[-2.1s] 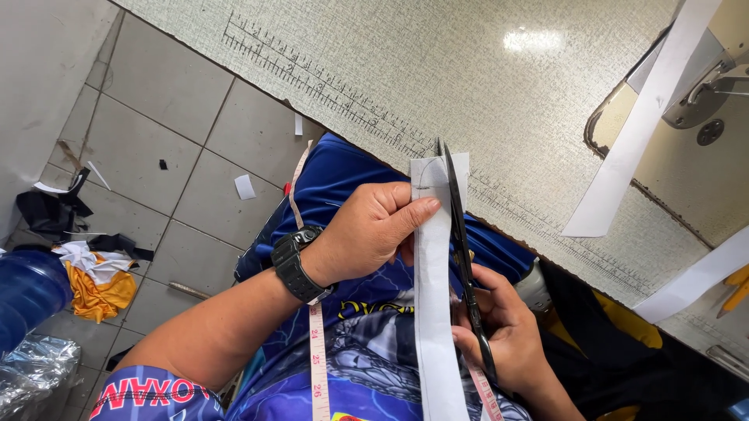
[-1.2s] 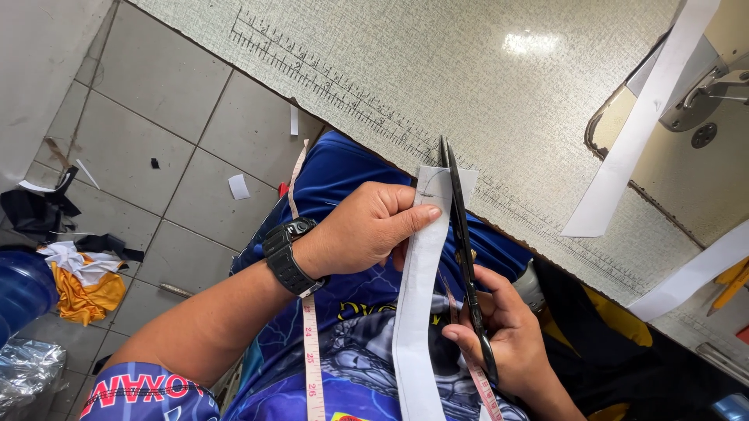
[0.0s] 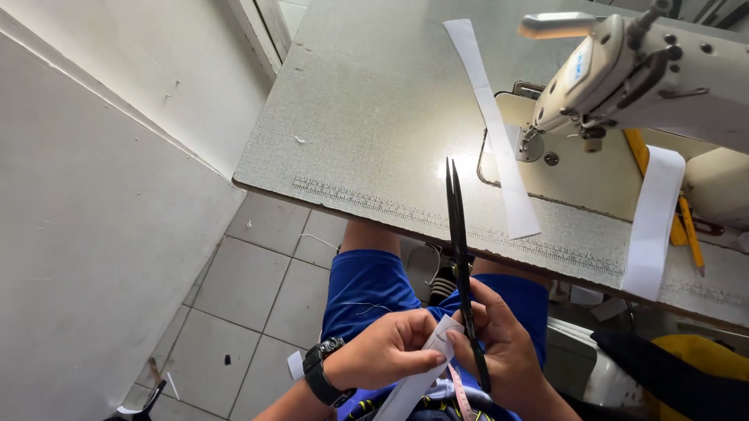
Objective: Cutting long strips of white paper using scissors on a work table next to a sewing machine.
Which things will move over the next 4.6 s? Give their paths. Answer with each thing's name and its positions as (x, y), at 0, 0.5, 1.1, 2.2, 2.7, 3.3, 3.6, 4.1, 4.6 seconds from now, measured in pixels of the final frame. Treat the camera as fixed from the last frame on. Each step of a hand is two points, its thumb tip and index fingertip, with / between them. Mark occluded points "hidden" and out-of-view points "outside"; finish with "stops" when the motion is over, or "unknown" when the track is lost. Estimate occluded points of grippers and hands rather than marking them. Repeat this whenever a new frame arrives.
black tailor's scissors: (463, 275) (674, 279) (644, 293) (500, 323) (492, 313) (495, 315) stops
long white paper strip with pencil marks: (407, 392) (393, 322) (454, 205) (417, 158) (416, 133) (396, 150) (391, 153) stops
left hand: (444, 358)/(436, 349) (344, 317)/(357, 320) (397, 126)/(410, 99) (475, 281)/(472, 286) (498, 228)/(497, 224) (504, 251)/(508, 247) stops
right hand: (451, 338)/(463, 281) (586, 315)/(654, 287) (553, 315)/(610, 306) (458, 338)/(526, 319) (454, 365)/(472, 322) (457, 371)/(473, 323) (459, 376)/(472, 323) stops

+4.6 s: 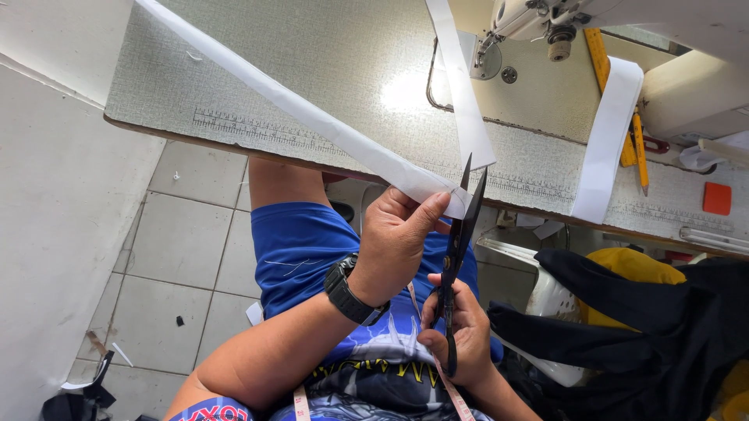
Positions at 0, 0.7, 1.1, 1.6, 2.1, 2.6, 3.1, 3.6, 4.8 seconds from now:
black tailor's scissors: (452, 267) (449, 265) (450, 267) (450, 269) (449, 275) (438, 283) (433, 292) stops
long white paper strip with pencil marks: (302, 110) (298, 112) (294, 113) (317, 113) (325, 113) (321, 110) (317, 126) (304, 135) (319, 122)
left hand: (445, 197)/(450, 196) (445, 199)/(448, 197) (443, 200)/(448, 197) (442, 204)/(446, 204) (432, 209)/(439, 206) (412, 214)/(419, 213) (398, 225)/(405, 226) (387, 230)/(396, 225) (375, 201)/(380, 201)
right hand: (422, 335)/(431, 279) (417, 333)/(430, 279) (416, 333)/(429, 284) (419, 336)/(432, 288) (423, 344)/(432, 296) (416, 353)/(428, 306) (421, 362)/(425, 318) (423, 367)/(427, 325) (423, 364)/(426, 325)

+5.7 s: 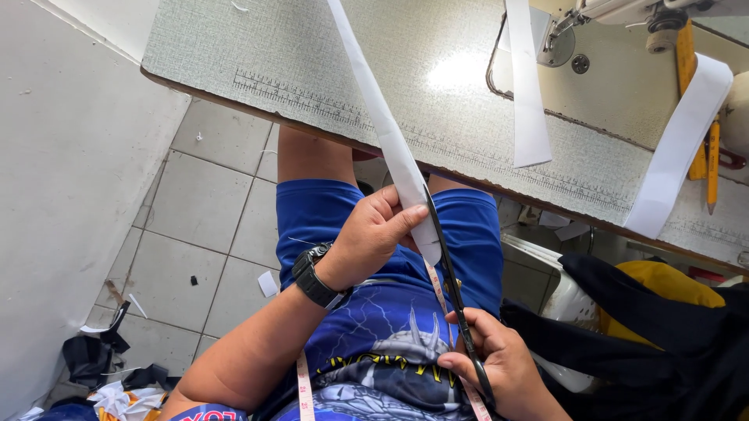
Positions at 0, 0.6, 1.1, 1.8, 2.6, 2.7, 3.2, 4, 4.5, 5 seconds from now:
black tailor's scissors: (454, 292) (453, 290) (452, 289) (449, 283) (447, 280) (446, 275) (446, 273) stops
long white paper strip with pencil marks: (382, 117) (390, 130) (394, 140) (392, 145) (392, 146) (401, 157) (399, 153) (409, 175) (412, 182) (415, 192)
left hand: (424, 210)/(429, 210) (425, 203)/(432, 204) (420, 192)/(426, 195) (412, 178)/(416, 180) (409, 179)/(416, 182) (416, 188)/(420, 196) (419, 192)/(423, 198) (423, 201)/(426, 212) stops
right hand: (440, 360)/(446, 323) (437, 355)/(445, 321) (438, 353)/(447, 319) (435, 349)/(442, 315) (433, 342)/(441, 313) (433, 336)/(440, 307) (433, 331)/(438, 306) (439, 326)/(440, 308) (431, 326)/(438, 297) (432, 334)/(439, 296)

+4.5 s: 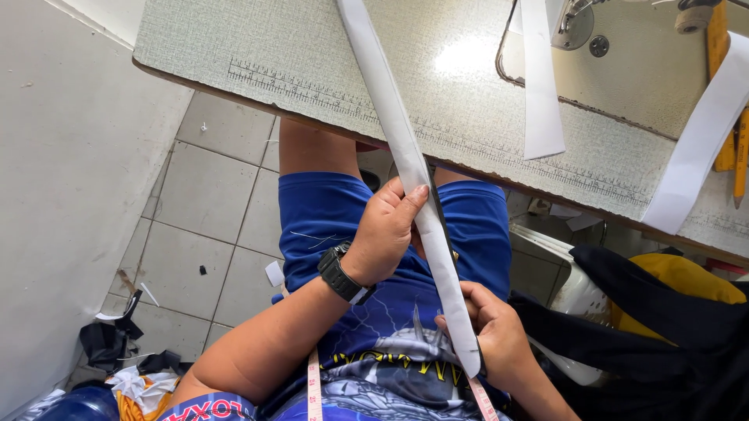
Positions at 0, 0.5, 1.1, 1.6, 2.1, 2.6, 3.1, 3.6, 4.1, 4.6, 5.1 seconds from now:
long white paper strip with pencil marks: (414, 178) (418, 188) (425, 204) (423, 202) (423, 212) (429, 223) (422, 222) (431, 238) (433, 243) (437, 253) (443, 267)
left hand: (426, 187)/(428, 199) (429, 193)/(430, 205) (427, 179)/(428, 190) (417, 168)/(420, 187) (419, 175)/(420, 187) (428, 191)/(429, 199) (415, 164)/(419, 175) (425, 180)/(425, 197) (419, 164)/(419, 179) (424, 178)/(424, 193) (431, 187)/(434, 198)

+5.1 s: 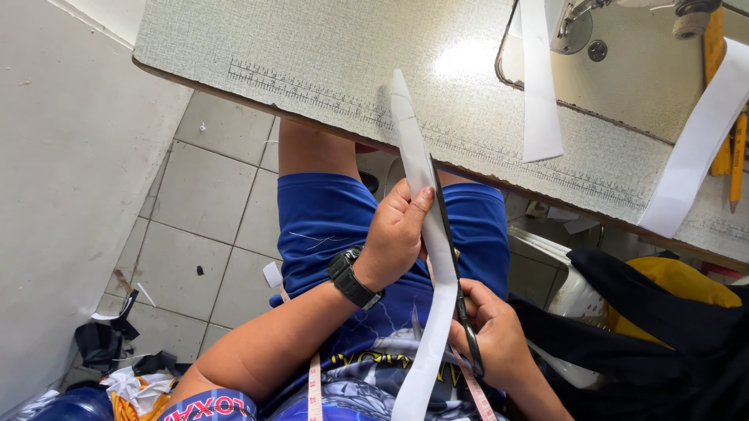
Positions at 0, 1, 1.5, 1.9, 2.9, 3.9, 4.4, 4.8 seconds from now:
long white paper strip with pencil marks: (442, 269) (445, 279) (445, 284) (426, 246) (450, 292) (455, 306) (455, 309) (458, 313)
left hand: (431, 189)/(433, 201) (429, 181)/(426, 198) (429, 187)/(430, 203) (415, 166)/(419, 188) (432, 174)/(427, 197) (441, 194)/(439, 212) (440, 192)/(439, 212) (446, 196)/(452, 209)

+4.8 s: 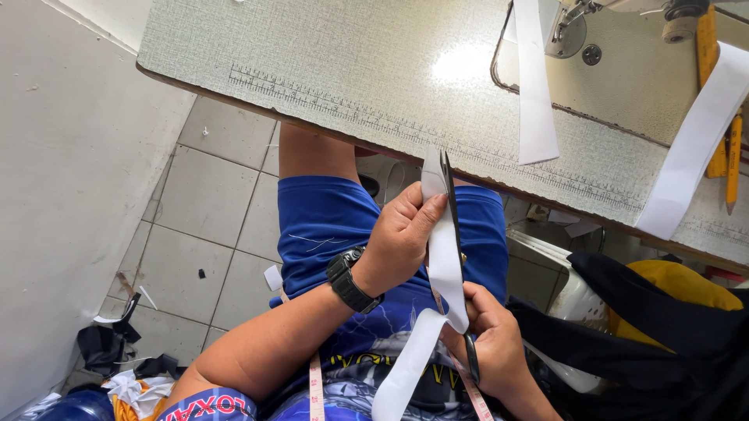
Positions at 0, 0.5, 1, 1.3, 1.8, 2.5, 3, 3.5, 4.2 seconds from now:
black tailor's scissors: (460, 263) (459, 266) (459, 265) (458, 267) (461, 264) (460, 268) (463, 271) (462, 274) (466, 286)
long white paper strip with pencil marks: (454, 313) (456, 316) (455, 315) (453, 316) (452, 315) (439, 314) (410, 298) (364, 298) (343, 294)
left hand: (443, 197)/(449, 210) (437, 196)/(439, 214) (439, 196)/(441, 214) (439, 199)/(444, 216) (447, 214)/(445, 229) (443, 225)/(432, 240) (441, 225)/(424, 239) (436, 232)/(410, 244) (426, 243)/(397, 247)
right hand: (433, 327)/(443, 291) (433, 335)/(446, 294) (433, 333)/(446, 292) (433, 332)/(445, 293) (436, 328)/(447, 290) (436, 337)/(449, 295) (444, 339)/(453, 298) (445, 344)/(454, 302) (452, 358)/(461, 314)

